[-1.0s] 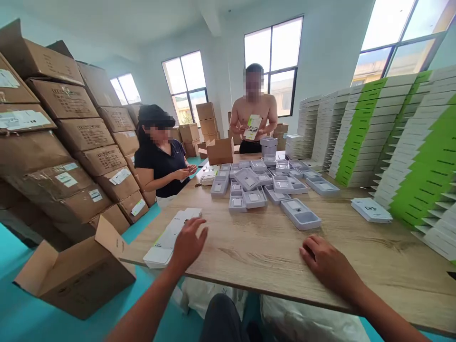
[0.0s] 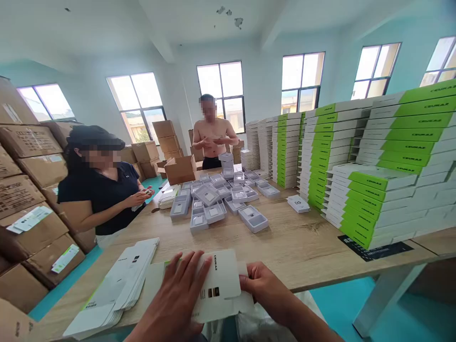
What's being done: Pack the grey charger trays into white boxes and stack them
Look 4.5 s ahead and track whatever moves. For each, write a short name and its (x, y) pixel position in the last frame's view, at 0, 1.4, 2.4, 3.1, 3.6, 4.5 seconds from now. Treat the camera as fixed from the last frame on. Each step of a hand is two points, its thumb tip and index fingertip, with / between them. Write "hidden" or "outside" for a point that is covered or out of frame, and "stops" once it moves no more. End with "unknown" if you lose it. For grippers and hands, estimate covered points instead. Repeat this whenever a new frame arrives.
white and green product box: (199, 285) (247, 273) (252, 308) (247, 296) (242, 287) (237, 280)
left hand: (192, 309)/(211, 258) (236, 313)/(236, 242) (232, 296)/(247, 272) (213, 300)/(251, 287) (228, 298)/(257, 274) (227, 294)/(237, 284)
right hand: (232, 275)/(225, 287) (269, 247)/(240, 257) (251, 279)/(264, 306) (260, 299)/(255, 279) (262, 302)/(259, 283) (257, 279)/(249, 277)

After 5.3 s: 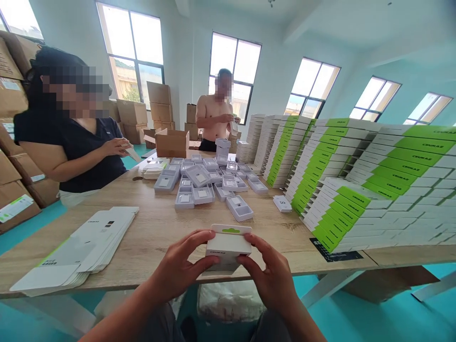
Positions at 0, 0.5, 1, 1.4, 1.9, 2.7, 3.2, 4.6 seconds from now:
white and green product box: (228, 249) (246, 241) (214, 204) (217, 202) (219, 204) (229, 222) (242, 248) (241, 256)
grey charger tray: (239, 208) (239, 208) (239, 208) (239, 208) (239, 208) (255, 244) (234, 233) hidden
small white leaflet: hidden (286, 196) (281, 199) (272, 195) hidden hidden hidden hidden
left hand: (215, 259)/(214, 236) (216, 234)/(224, 215) (212, 214)/(210, 204) (211, 215)/(211, 205) (212, 216)/(214, 206) (216, 220)/(223, 212) (238, 259)/(238, 237) (225, 242)/(227, 236)
right hand: (243, 257)/(244, 238) (251, 239)/(248, 228) (280, 203)/(279, 200) (281, 192)/(279, 196) (237, 211)/(234, 204) (260, 258)/(266, 248) (257, 256)/(274, 227) (244, 242)/(239, 241)

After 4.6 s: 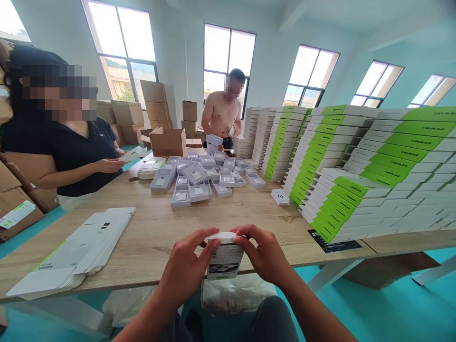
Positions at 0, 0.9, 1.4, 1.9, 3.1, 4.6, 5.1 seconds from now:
white and green product box: (225, 255) (255, 246) (349, 175) hidden (355, 174) stops
white and green product box: (75, 249) hidden hidden (84, 238) (203, 265) (227, 258) (217, 253)
left hand: (217, 239)/(221, 233) (245, 261)/(260, 247) unknown
right hand: (237, 238)/(232, 237) (262, 267)/(261, 231) (361, 184)/(366, 173) (247, 272)/(245, 262) (222, 251)/(214, 262) (230, 252)/(218, 243) (226, 253)/(229, 266)

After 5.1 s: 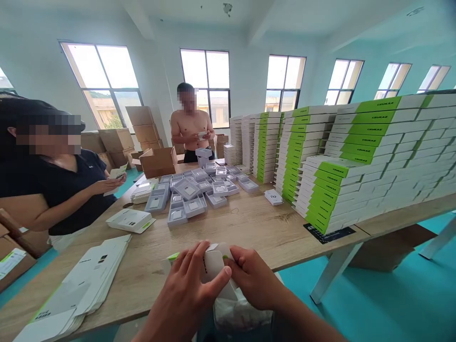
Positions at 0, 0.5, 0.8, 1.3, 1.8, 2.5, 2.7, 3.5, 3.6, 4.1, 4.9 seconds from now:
white and green product box: (212, 264) (218, 279) (213, 274) (218, 299) (220, 310) (228, 339) outside outside outside outside outside
left hand: (206, 278)/(230, 268) (200, 297)/(228, 276) (205, 287)/(226, 278) (201, 303)/(212, 311) (186, 325)/(237, 307) outside/(237, 333) outside outside outside outside outside
right hand: (221, 262)/(225, 275) (219, 262)/(227, 283) (221, 265)/(227, 285) (219, 286)/(236, 309) (231, 293)/(233, 306) (243, 334)/outside (244, 333)/outside outside outside outside outside

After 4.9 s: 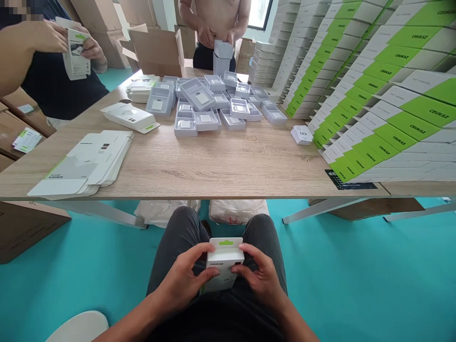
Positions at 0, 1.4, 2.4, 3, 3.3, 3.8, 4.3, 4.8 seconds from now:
white and green product box: (224, 262) (207, 130) (208, 124) (210, 125) (220, 133) (236, 150) (236, 177) (232, 178)
grey charger tray: (232, 119) (232, 119) (232, 119) (230, 115) (257, 146) (253, 148) (243, 160) hidden
small white leaflet: (301, 133) (303, 115) hidden hidden hidden hidden hidden hidden
left hand: (214, 268)/(215, 251) (213, 133)/(211, 127) (202, 131)/(203, 119) (205, 130)/(205, 115) (208, 137)/(213, 121) (217, 157)/(228, 142) (224, 177)/(216, 156) (211, 174)/(222, 168)
right hand: (235, 268)/(237, 249) (307, 116)/(302, 124) (236, 119)/(237, 113) (247, 122)/(233, 106) (260, 161)/(253, 134) (259, 161)/(299, 107) (262, 176)/(262, 159) (249, 176)/(241, 169)

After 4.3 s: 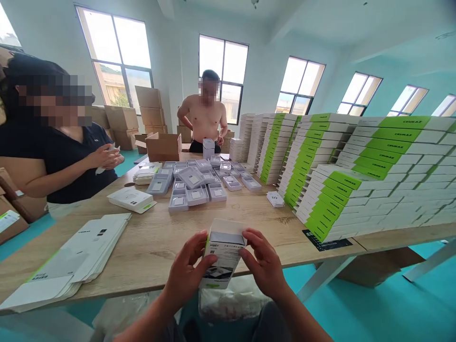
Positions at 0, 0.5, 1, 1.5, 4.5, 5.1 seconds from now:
white and green product box: (222, 255) (219, 257) (217, 258) (216, 260) (343, 170) hidden
left hand: (213, 256)/(205, 235) (201, 255)/(210, 247) (206, 256)/(208, 256) (210, 245)/(214, 239) (198, 252)/(207, 244) (76, 243)/(65, 244)
right hand: (244, 251)/(241, 235) (232, 254)/(225, 248) (227, 253)/(228, 255) (225, 243)/(227, 246) (298, 183)/(296, 179) (217, 263)/(208, 257)

